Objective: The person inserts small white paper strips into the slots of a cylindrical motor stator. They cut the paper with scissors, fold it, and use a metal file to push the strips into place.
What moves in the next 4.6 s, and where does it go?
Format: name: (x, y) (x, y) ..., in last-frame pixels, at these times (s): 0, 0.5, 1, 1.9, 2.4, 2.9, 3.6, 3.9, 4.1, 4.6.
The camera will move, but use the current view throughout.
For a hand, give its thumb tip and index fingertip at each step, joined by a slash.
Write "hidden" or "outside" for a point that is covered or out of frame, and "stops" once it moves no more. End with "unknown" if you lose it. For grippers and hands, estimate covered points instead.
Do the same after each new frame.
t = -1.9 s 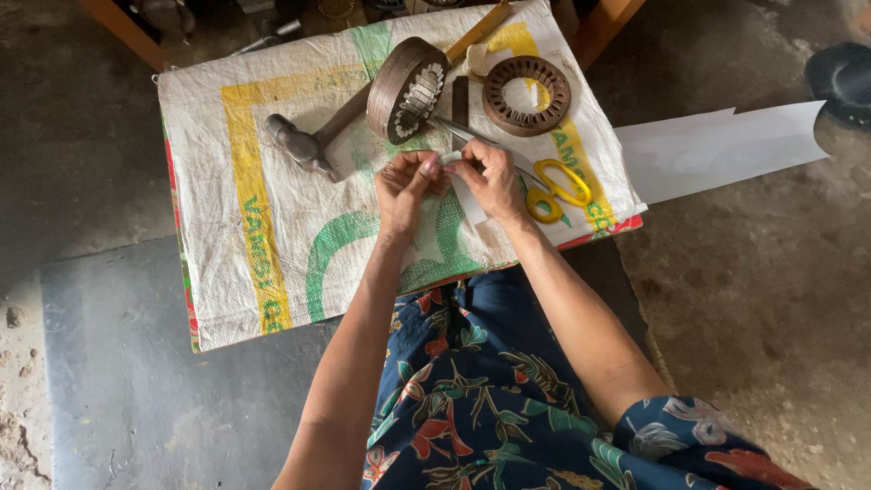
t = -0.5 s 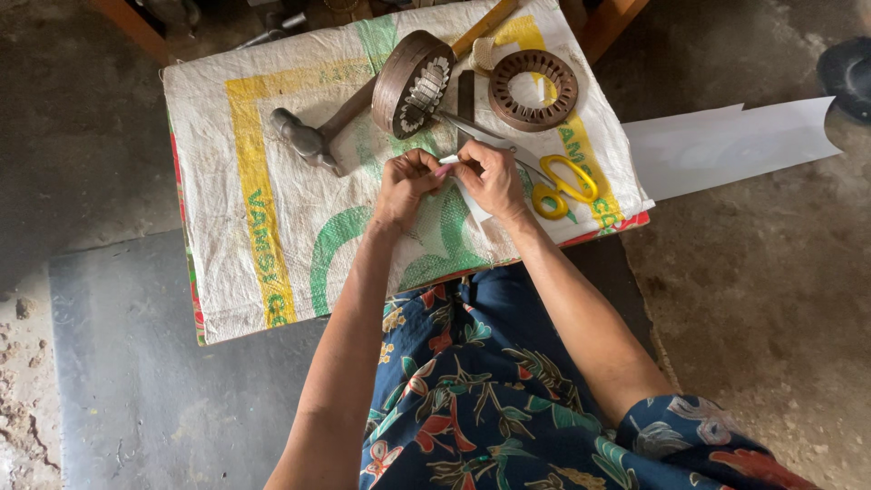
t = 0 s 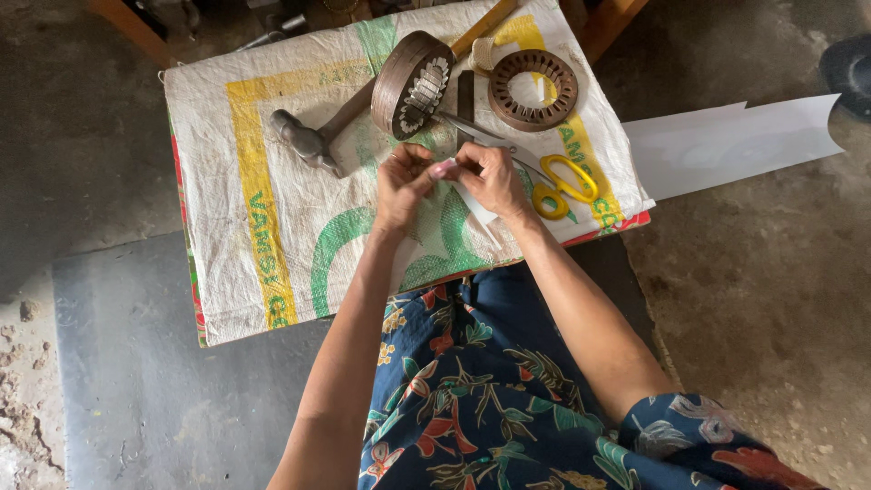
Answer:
long white paper strip with a thin tail: (476, 204) (472, 163) (477, 148) (475, 144) stops
left hand: (440, 168)/(430, 161) (421, 152)/(420, 159) (432, 158)/(436, 156) (430, 163)/(428, 153) (438, 168)/(430, 154) (435, 161)/(429, 160) (432, 160)/(429, 162) (432, 160)/(429, 161) (436, 167)/(429, 157) (436, 155)/(434, 163)
right hand: (444, 170)/(450, 169) (468, 160)/(455, 156) (455, 158)/(456, 150) (448, 162)/(448, 157) stops

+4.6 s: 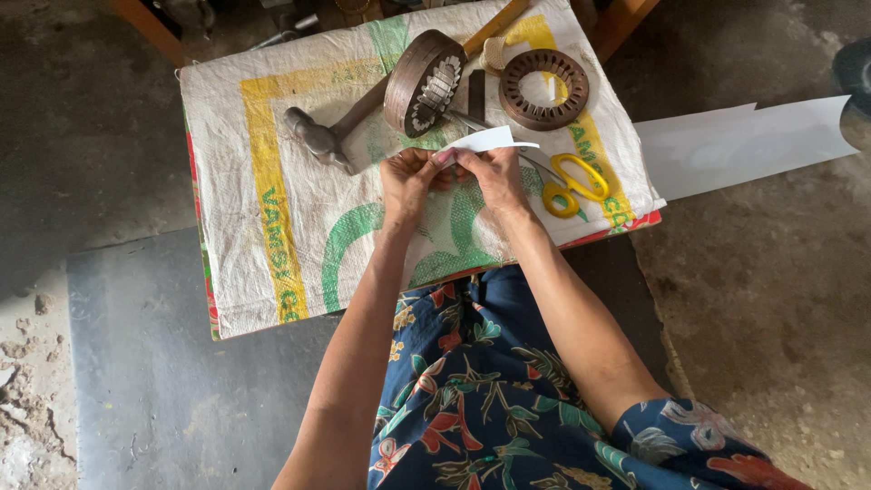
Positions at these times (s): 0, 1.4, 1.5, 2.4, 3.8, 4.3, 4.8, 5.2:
yellow-handled scissors: (547, 171) (547, 171) (547, 171) (529, 161) (540, 212) (539, 215) (523, 212) (512, 211)
long white paper strip with a thin tail: (482, 139) (477, 137) (476, 135) (465, 127) (463, 124) (465, 124) (477, 130) (480, 131)
right hand: (458, 153)/(453, 151) (467, 142)/(461, 147) (466, 143)/(459, 148) (554, 202)/(553, 163) (566, 248)/(560, 223) (576, 236)/(561, 231) (549, 239)/(536, 228) (538, 237)/(528, 232)

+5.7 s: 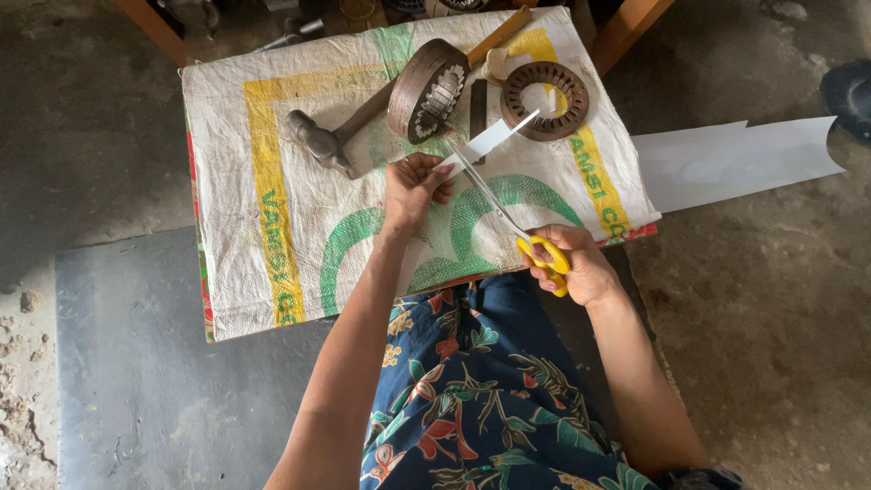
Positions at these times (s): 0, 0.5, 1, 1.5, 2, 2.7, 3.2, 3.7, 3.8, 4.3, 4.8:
yellow-handled scissors: (510, 222) (509, 221) (510, 221) (510, 220) (512, 221) (511, 223) (508, 222) (536, 202) (543, 189) (499, 159) (526, 208)
long white paper strip with a thin tail: (485, 142) (486, 142) (489, 142) (491, 143) (494, 145) (497, 151) (498, 158) (509, 132) stops
right hand: (535, 245)/(524, 244) (535, 244)/(523, 243) (535, 243)/(523, 243) (534, 242)/(524, 241) (534, 249)/(525, 237) (529, 251)/(524, 240) (528, 252)/(524, 240) (560, 243)/(555, 219) (556, 228)/(564, 199) (495, 190)/(503, 169) (471, 148)/(472, 150)

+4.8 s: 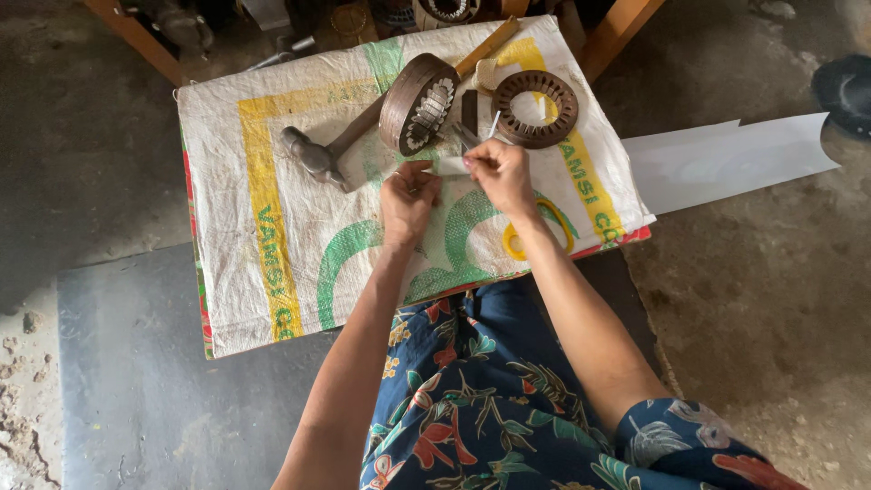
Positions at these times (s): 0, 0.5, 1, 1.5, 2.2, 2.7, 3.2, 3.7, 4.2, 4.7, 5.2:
yellow-handled scissors: (524, 211) (524, 211) (524, 211) (524, 211) (524, 211) (524, 211) (524, 211) (510, 189) (516, 195) (515, 223) (500, 223)
left hand: (438, 182)/(434, 166) (442, 180)/(430, 152) (439, 169)/(439, 164) (437, 172)/(437, 168) (435, 178)/(435, 167) (448, 177)/(434, 158) (440, 176)/(439, 176) (440, 175)/(436, 176) (443, 180)/(439, 165) (452, 164)/(452, 159) (458, 172)/(454, 159)
right hand: (469, 157)/(470, 159) (471, 155)/(471, 156) (464, 166)/(466, 157) (483, 143)/(476, 144) (447, 190)/(451, 175) (458, 175)/(454, 172) (459, 175)/(457, 171) (520, 232)/(529, 204) (532, 237)/(545, 203) (508, 272)/(529, 242) (500, 276)/(519, 242)

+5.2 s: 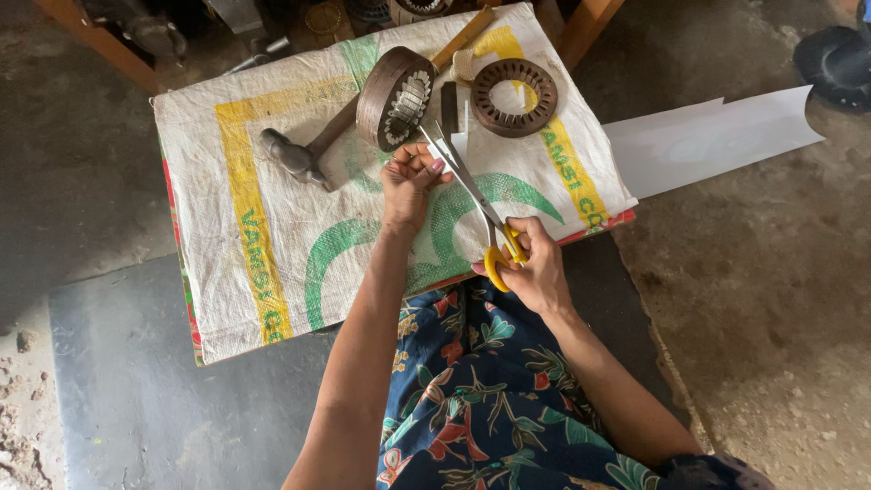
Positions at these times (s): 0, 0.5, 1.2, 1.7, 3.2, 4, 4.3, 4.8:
yellow-handled scissors: (483, 210) (480, 208) (480, 207) (480, 210) (482, 213) (482, 215) (499, 201) (503, 169)
small white paper piece: (437, 157) (439, 159) (441, 158) (442, 158) (446, 162) (448, 162) (453, 164) (437, 176)
left hand: (439, 161)/(433, 150) (439, 163)/(432, 150) (440, 163)/(432, 151) (441, 162)/(434, 150) (444, 169)/(436, 154) (446, 167)/(440, 155) (450, 169)/(443, 155) (433, 172)/(428, 170)
right hand: (487, 263)/(504, 227) (485, 259)/(499, 227) (485, 258)/(494, 228) (482, 261)/(491, 232) (487, 262)/(494, 234) (488, 260)/(491, 233) (503, 246)/(509, 212) (523, 214)/(523, 181)

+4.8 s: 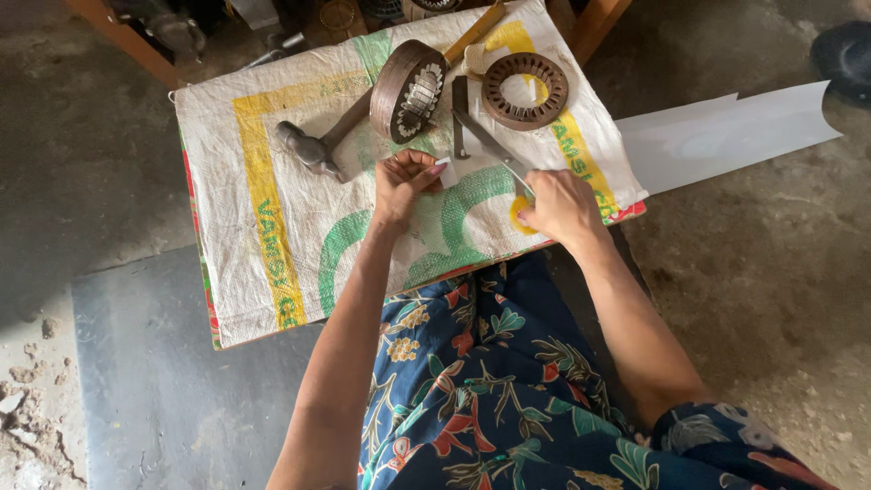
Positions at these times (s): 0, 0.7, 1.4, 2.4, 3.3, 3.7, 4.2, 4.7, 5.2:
left hand: (440, 167)/(435, 166) (435, 168)/(432, 166) (429, 162)/(432, 165) (435, 174)/(436, 171) (442, 173)/(438, 175) stops
right hand: (530, 210)/(531, 177) (441, 177)/(440, 175) (439, 170)/(439, 171) (441, 174)/(442, 174) (446, 174)/(442, 175) (445, 175)/(442, 174) (435, 176)/(440, 178) (442, 173)/(442, 177) (444, 167)/(448, 170)

